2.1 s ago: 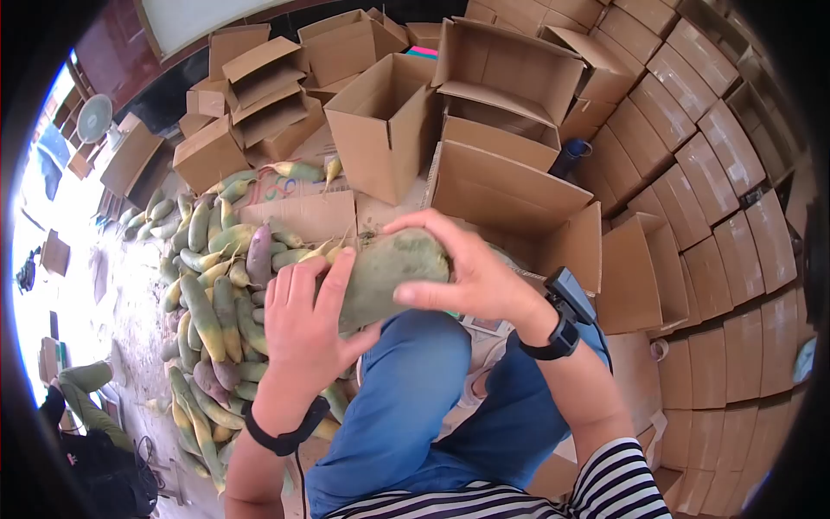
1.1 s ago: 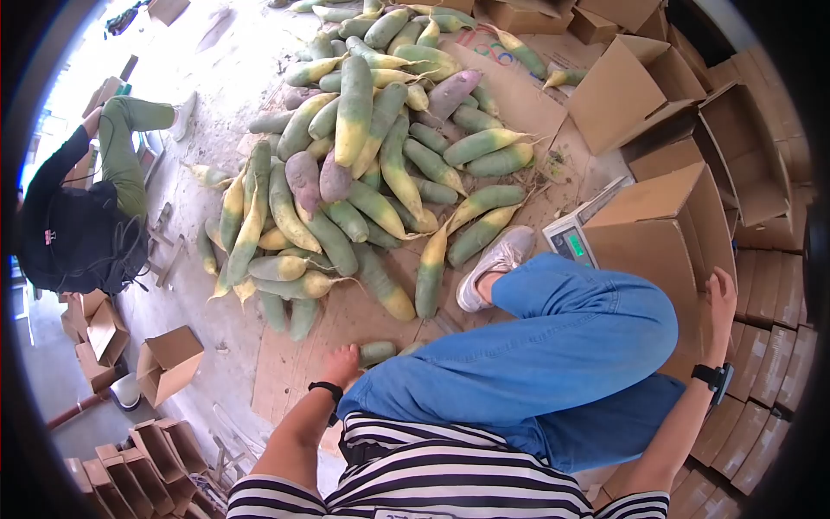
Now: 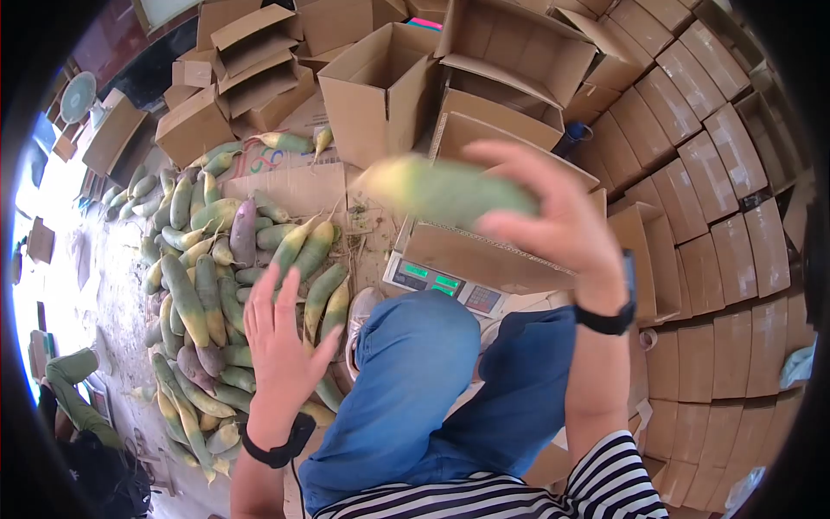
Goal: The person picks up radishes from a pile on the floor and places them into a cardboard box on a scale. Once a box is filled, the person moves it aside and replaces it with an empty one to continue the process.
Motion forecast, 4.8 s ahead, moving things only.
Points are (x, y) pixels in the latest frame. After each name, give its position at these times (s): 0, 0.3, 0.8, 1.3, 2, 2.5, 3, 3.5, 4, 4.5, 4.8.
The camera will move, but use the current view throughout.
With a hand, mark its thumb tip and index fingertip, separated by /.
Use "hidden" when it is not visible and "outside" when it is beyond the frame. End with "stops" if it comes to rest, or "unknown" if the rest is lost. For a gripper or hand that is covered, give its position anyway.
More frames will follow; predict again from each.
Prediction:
green radish with a yellow tip: (447, 192) (544, 201) hidden hidden hidden hidden hidden hidden hidden hidden hidden
large long green radish: (184, 298) (184, 298) (184, 298) (190, 300) (534, 168) (466, 214) (477, 197) stops
left hand: (328, 330)/(295, 274) (312, 402)/(301, 382) (216, 357)/(194, 348) (202, 310)/(196, 317) (393, 360)/(380, 273) (381, 380)/(365, 309) (369, 379)/(347, 306) (371, 381)/(346, 308) (294, 365)/(280, 347) (202, 428)/(187, 423) (201, 431)/(187, 423)
right hand: (483, 228)/(477, 160) (558, 210)/(560, 180) (510, 201)/(507, 182) (489, 205)/(483, 184) (596, 139)/(550, 107) (467, 236)/(471, 203) (509, 175)/(513, 163) (514, 193)/(515, 174) (527, 197)/(525, 180) (518, 205)/(515, 189) (518, 216)/(517, 199)

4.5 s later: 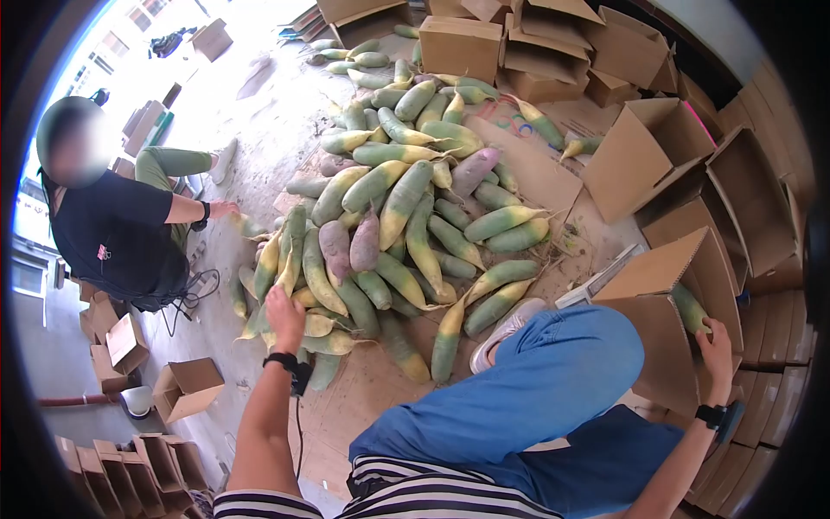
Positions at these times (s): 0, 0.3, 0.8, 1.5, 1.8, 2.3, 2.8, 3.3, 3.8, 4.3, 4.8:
yellow-green radish with a long root: (281, 285) (286, 283) (300, 311) (690, 286) (714, 309) (669, 325) stops
curved pale green radish: (318, 272) (318, 272) (318, 272) (318, 272) (318, 272) (318, 272) (318, 272) (315, 259) (397, 248) (709, 264) (698, 316)
left hand: (296, 303)/(283, 287) (287, 301)/(279, 285) (317, 316)/(300, 295) (734, 380)/(734, 286) (602, 407)/(644, 333) (595, 412)/(622, 323) (340, 336)/(329, 325) (330, 279)/(333, 291) (389, 312)/(382, 301) (582, 275)/(592, 182) (432, 356)/(434, 334)
right hand: (702, 333)/(707, 319) (697, 340)/(702, 327) (698, 332)/(704, 316) (712, 349)/(762, 290) (713, 332)/(732, 311) (700, 332)/(706, 317) (703, 335)/(708, 321) (701, 339)/(706, 325) (724, 307)/(727, 286) (722, 311)/(752, 271) (698, 350)/(716, 331)

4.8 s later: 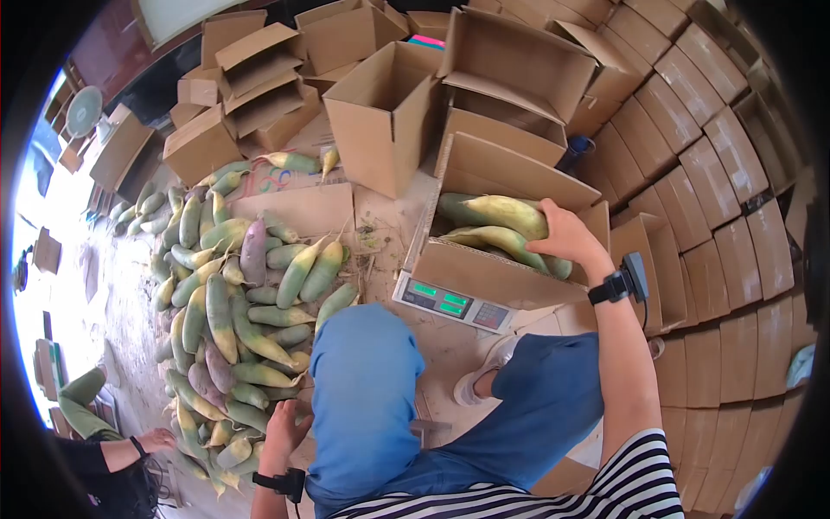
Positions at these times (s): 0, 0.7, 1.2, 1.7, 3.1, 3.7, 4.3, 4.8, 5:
curved pale green radish: (508, 214) (509, 258) stops
open cardboard box with radishes: hidden (556, 492) (556, 492) (556, 492) (556, 492) (541, 508) (515, 518) (537, 517) outside
left hand: (309, 421)/(297, 403) (299, 421)/(299, 410) (296, 424)/(293, 416) (299, 410)/(295, 396) (466, 332)/(473, 311) (469, 334)/(471, 315) (495, 346)/(496, 324) (459, 353)/(459, 322) (520, 327)/(519, 285)
right hand: (530, 244)/(539, 210) (551, 220)/(556, 207) (535, 250)/(538, 232) (537, 239)/(538, 217) outside outside outside outside outside

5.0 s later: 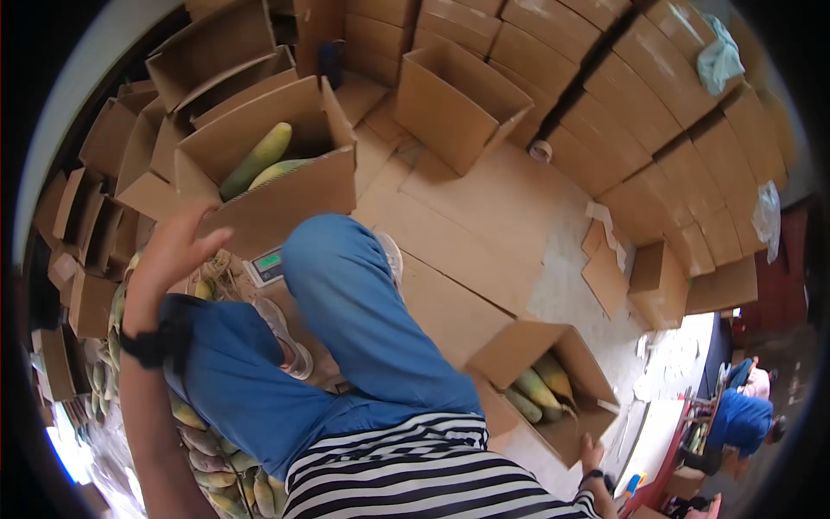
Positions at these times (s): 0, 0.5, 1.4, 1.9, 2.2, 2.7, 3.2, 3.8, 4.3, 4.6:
large long green radish: (255, 160) (255, 160) (255, 160) (276, 151) (405, 167) (551, 255) hidden hidden hidden hidden
yellow-green radish with a long root: (279, 171) (279, 171) (279, 171) (306, 174) (419, 201) (551, 284) hidden hidden hidden hidden
curved pale green radish: (278, 186) (278, 186) (278, 186) (294, 191) (414, 220) (542, 296) hidden hidden hidden hidden
open cardboard box: (266, 166) (266, 166) (268, 164) (296, 160) (431, 180) (551, 276) (528, 266) stops
open cardboard box with radishes: (545, 389) (561, 394) (543, 361) (543, 361) (543, 361) (543, 361) (543, 361) hidden hidden hidden
left hand: (225, 236)/(214, 209) (180, 188)/(165, 177) (191, 199)/(191, 203) (202, 189)/(203, 188) (326, 172)/(319, 177) (490, 262)/(484, 261) (191, 280)/(177, 253) (170, 314)/(156, 300) stops
right hand: (588, 435)/(587, 436) (619, 415)/(616, 413) (365, 109)/(394, 121) (375, 138)/(391, 142) (520, 189)/(541, 205) (610, 304)/(616, 311) (445, 185)/(440, 175) (327, 221)/(311, 207) (328, 221)/(312, 208) (358, 148)/(346, 127)

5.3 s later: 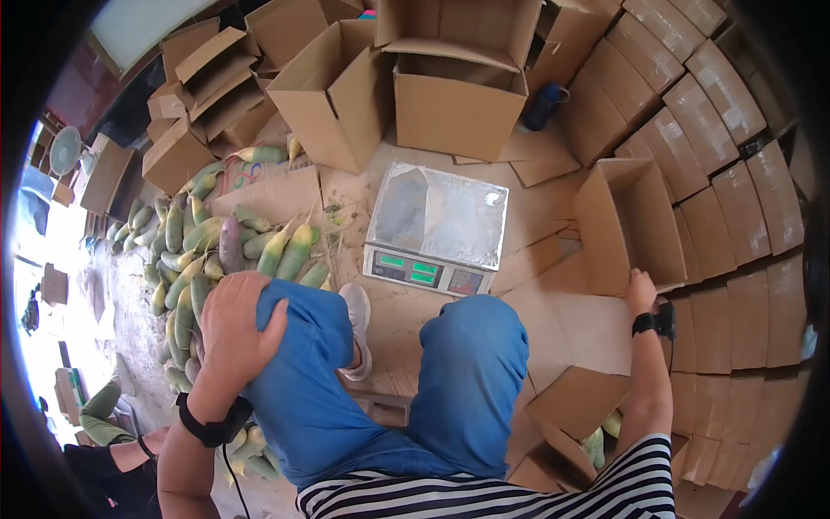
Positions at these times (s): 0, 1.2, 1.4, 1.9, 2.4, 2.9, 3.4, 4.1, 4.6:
blunt green and yellow radish: hidden hidden hidden hidden (289, 406) (294, 403) (277, 418) (356, 164) (425, 202)
tapered green and yellow radish: hidden hidden hidden hidden (275, 385) (275, 385) (275, 385) (275, 385) (308, 373)
open brown cardboard box: (629, 227) (482, 169) (448, 175) stops
left hand: (279, 305)/(265, 283) (248, 321)/(233, 304) (243, 323)/(227, 307) (273, 345)/(261, 310) (280, 421)/(279, 425) (297, 395)/(301, 404) (283, 424)/(290, 417) (248, 322)/(230, 301) (319, 368)/(312, 375)
right hand: (632, 279)/(633, 278) (528, 245)/(539, 227) (491, 232)/(496, 213) (469, 283)/(462, 250) (525, 287)/(524, 283) (518, 288)/(517, 282) (502, 279)/(501, 269) (450, 206)/(420, 101) (448, 212)/(439, 186)

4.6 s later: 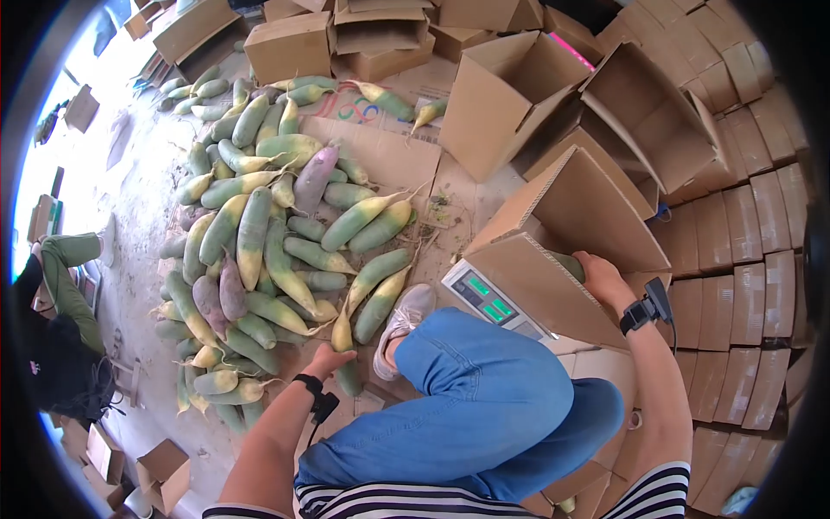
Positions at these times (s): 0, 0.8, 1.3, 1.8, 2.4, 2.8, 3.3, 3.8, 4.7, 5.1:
tapered green and yellow radish: (345, 356) (355, 286) (550, 245) (603, 277) (561, 247) stops
dark green radish with a thin root: (379, 306) (379, 306) (379, 306) (379, 306) (384, 301) (386, 318) (534, 309) (560, 255) (535, 258) (535, 258)
slender curved green radish: (373, 275) (373, 275) (373, 275) (373, 275) (373, 275) (373, 275) (373, 275) (373, 275) (384, 284) (405, 320)
left hand: (357, 354)/(339, 354) (368, 311)/(357, 281) (417, 283)/(417, 257) (371, 340)/(355, 325) (380, 335)/(362, 327) (368, 341)/(366, 340) (427, 366)/(429, 330) (371, 348)/(360, 332) (376, 301)/(364, 298) (383, 350)/(378, 315)
right hand: (574, 286)/(576, 258) (596, 243)/(591, 218) (602, 310)/(618, 241) (637, 314)/(638, 271) (597, 273)/(591, 249) (563, 331)/(557, 291) (598, 355)/(615, 291) (578, 281)/(588, 269) (542, 310)/(540, 297) (530, 316)/(536, 294)

